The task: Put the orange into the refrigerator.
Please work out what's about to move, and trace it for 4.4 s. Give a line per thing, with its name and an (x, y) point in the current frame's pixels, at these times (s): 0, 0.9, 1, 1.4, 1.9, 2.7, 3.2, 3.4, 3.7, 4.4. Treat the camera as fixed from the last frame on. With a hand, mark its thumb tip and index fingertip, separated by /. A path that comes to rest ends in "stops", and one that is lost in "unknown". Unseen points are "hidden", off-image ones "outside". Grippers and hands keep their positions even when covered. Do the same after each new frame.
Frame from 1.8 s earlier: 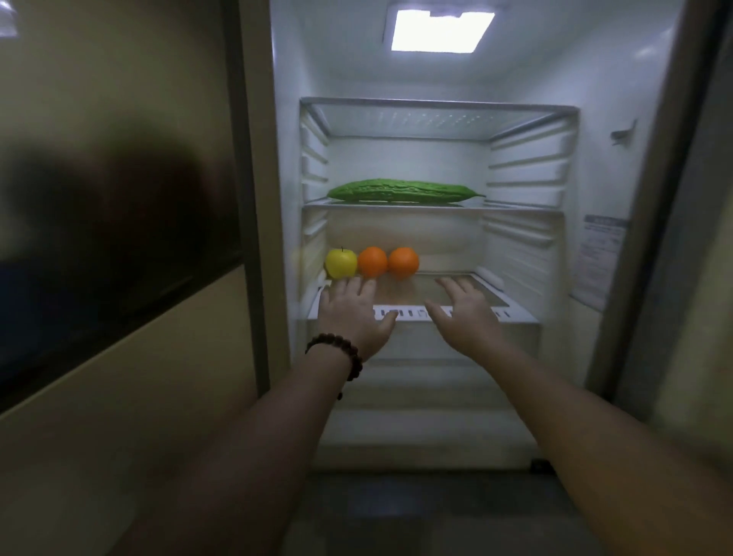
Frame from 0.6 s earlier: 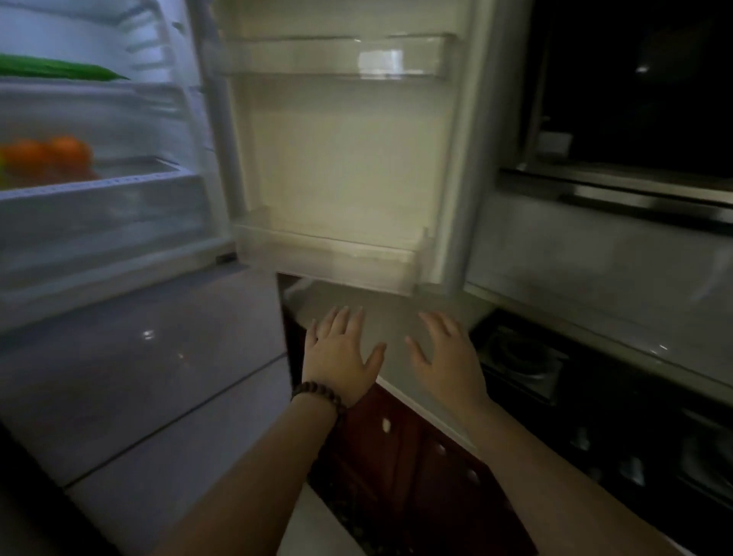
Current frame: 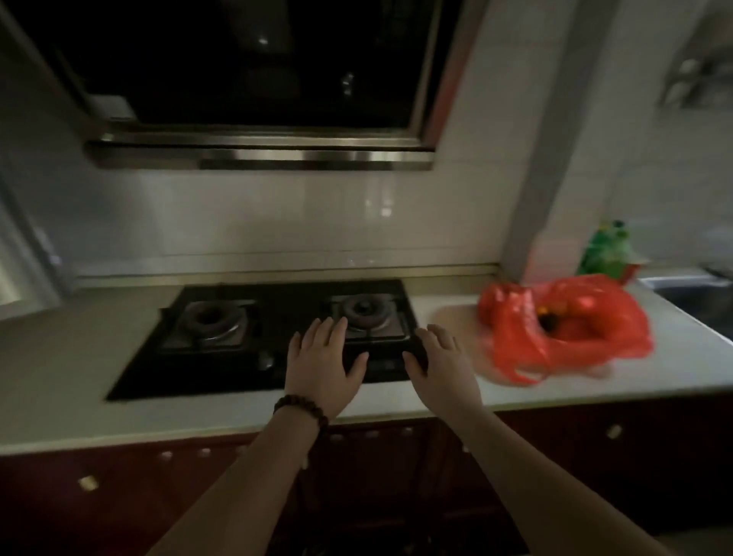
orange: hidden hidden hidden hidden (578, 295) (576, 299) (575, 296) (572, 282) (562, 267) (511, 286)
orange: hidden hidden hidden hidden (603, 309) (605, 305) (602, 299) (600, 286) (597, 271) (546, 282)
red plastic bag: (564, 326) (564, 326) (564, 326) (556, 311) (557, 315) (558, 313) (565, 307) (583, 301) stops
left hand: (365, 347)/(343, 311) (555, 292)/(545, 270) (564, 291)/(555, 271) (581, 309)/(582, 300) (579, 302)/(571, 280) (586, 308)/(578, 292) (587, 303)/(575, 281) (586, 289)/(570, 267) (577, 275)/(557, 253) (528, 294)/(498, 267)
right hand: (407, 350)/(417, 328) (588, 309)/(597, 298) (595, 310)/(600, 301) (595, 312)/(593, 302) (600, 313)/(598, 297) (603, 311)/(605, 297) (599, 304)/(604, 292) (596, 291)/(603, 277) (590, 275)/(597, 258) (542, 295)/(537, 263)

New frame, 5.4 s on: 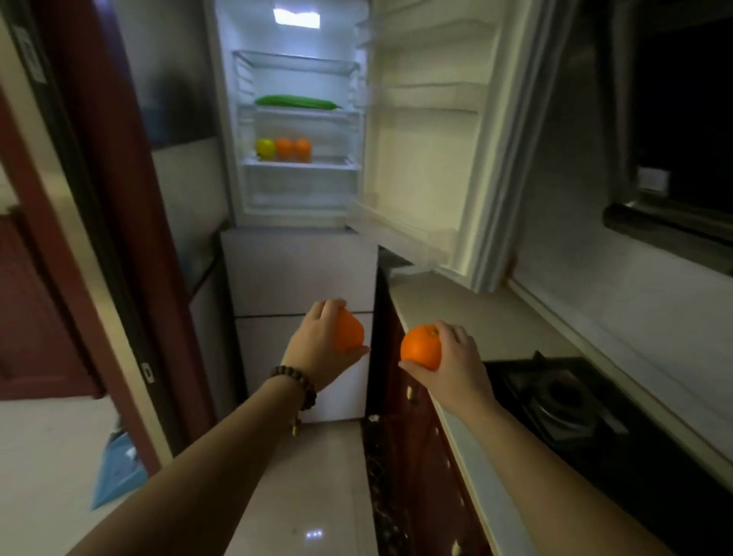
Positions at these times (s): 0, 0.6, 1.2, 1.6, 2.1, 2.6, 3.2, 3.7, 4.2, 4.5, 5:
orange: (347, 331) (286, 243) (275, 169) (288, 147) (310, 141) (324, 148) stops
orange: (421, 347) (335, 242) (308, 170) (317, 152) (331, 145) (338, 151) stops
left hand: (369, 346)/(344, 299) (301, 250)/(278, 221) (284, 176)/(269, 156) (297, 157)/(285, 137) (312, 149)/(307, 132) (324, 153)/(323, 139) (326, 154)/(323, 138) (317, 145)/(312, 132) (302, 144)/(295, 133) (287, 158)/(280, 147) (291, 189)/(287, 177)
right hand: (400, 360)/(433, 318) (321, 250)/(340, 224) (296, 175)/(313, 158) (307, 155)/(322, 142) (323, 149)/(335, 138) (332, 155)/(339, 142) (335, 157)/(342, 141) (327, 149)/(333, 135) (314, 150)/(321, 143) (303, 162)/(313, 155) (305, 190)/(317, 183)

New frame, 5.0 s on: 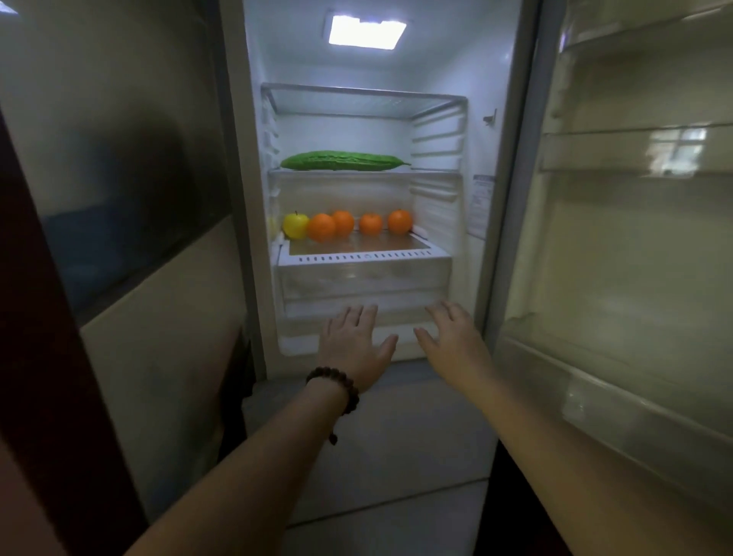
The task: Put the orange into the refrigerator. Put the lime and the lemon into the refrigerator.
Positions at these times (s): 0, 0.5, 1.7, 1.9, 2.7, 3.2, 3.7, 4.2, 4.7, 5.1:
left hand: (394, 329)/(372, 298) (553, 497)/(516, 431) unknown
right hand: (417, 326)/(429, 304) (576, 508)/(585, 469) unknown

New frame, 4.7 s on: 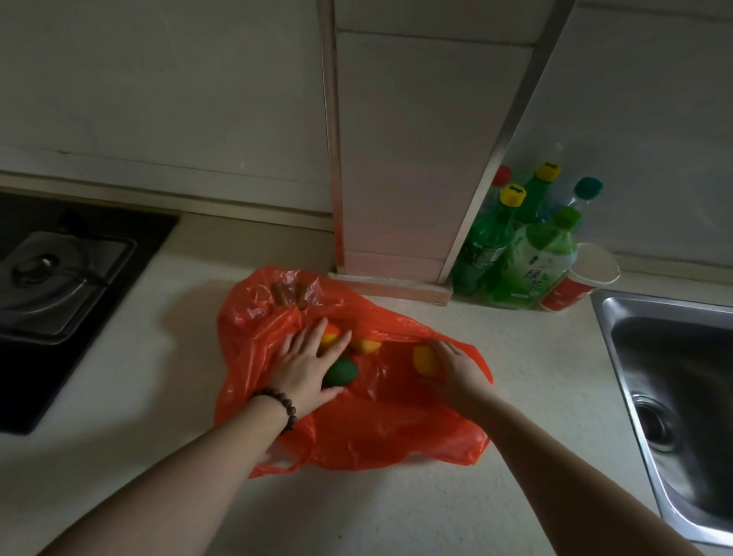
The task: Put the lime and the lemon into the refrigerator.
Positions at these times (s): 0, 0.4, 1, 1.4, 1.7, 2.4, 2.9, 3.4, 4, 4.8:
dark green lime: (339, 371) (342, 354) (104, 413) outside hidden hidden hidden hidden hidden hidden
yellow lemon: (426, 360) (425, 352) (228, 389) outside outside hidden hidden hidden hidden hidden
left hand: (347, 382)/(350, 327) (350, 371)/(343, 330) (128, 436)/(86, 382) outside unknown
right hand: (421, 375)/(425, 335) (412, 374)/(426, 327) (205, 431)/(214, 351) outside unknown

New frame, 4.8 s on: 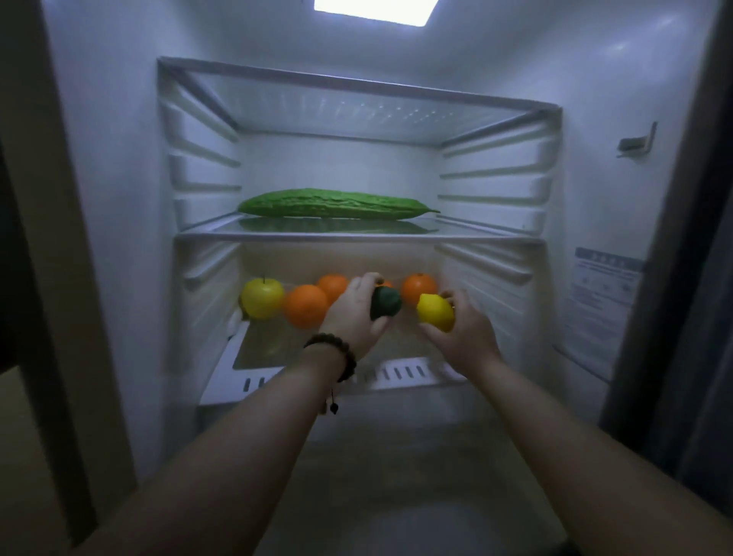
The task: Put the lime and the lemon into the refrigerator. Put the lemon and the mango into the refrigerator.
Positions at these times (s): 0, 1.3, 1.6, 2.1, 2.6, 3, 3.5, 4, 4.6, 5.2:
dark green lime: (385, 303) (401, 311) (403, 317) stops
left hand: (388, 315)/(384, 281) (402, 324)/(397, 286) (407, 308)/(392, 270) (411, 379)/(372, 331) outside/(381, 555) unknown
right hand: (422, 328)/(439, 302) (426, 324)/(432, 283) (423, 328)/(435, 291) (442, 396)/(457, 345) outside/(568, 547) unknown

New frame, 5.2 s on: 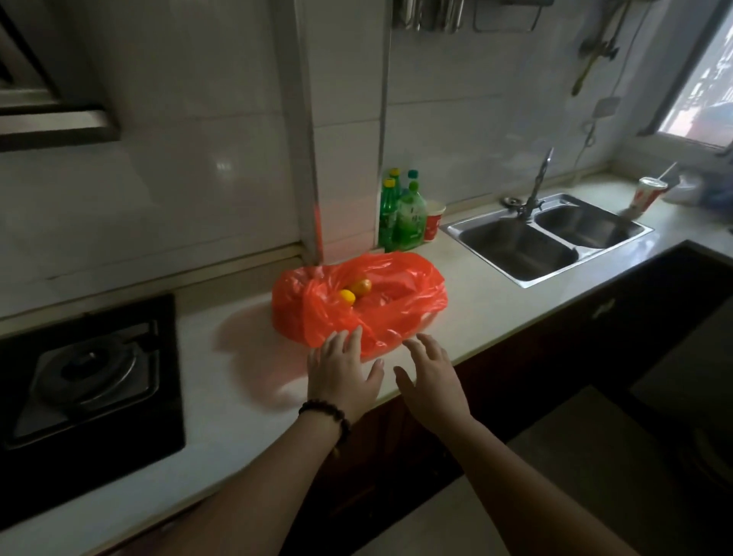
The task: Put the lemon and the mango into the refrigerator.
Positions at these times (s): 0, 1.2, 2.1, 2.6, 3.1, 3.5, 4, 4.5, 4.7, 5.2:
yellow lemon: (346, 297) (349, 296) (344, 307) (338, 276) (300, 251) (220, 321) outside hidden hidden hidden
yellow-orange mango: (361, 287) (368, 276) (356, 289) (358, 274) (332, 242) (256, 289) outside hidden hidden hidden
left hand: (381, 355)/(358, 323) (354, 293)/(341, 277) (351, 313)/(335, 293) (351, 276)/(328, 263) (317, 253)/(292, 239) (247, 304)/(199, 301) outside unknown
right hand: (392, 364)/(403, 331) (362, 274)/(351, 266) (363, 299)/(341, 278) (366, 286)/(345, 258) (339, 256)/(319, 224) (274, 303)/(232, 263) outside unknown

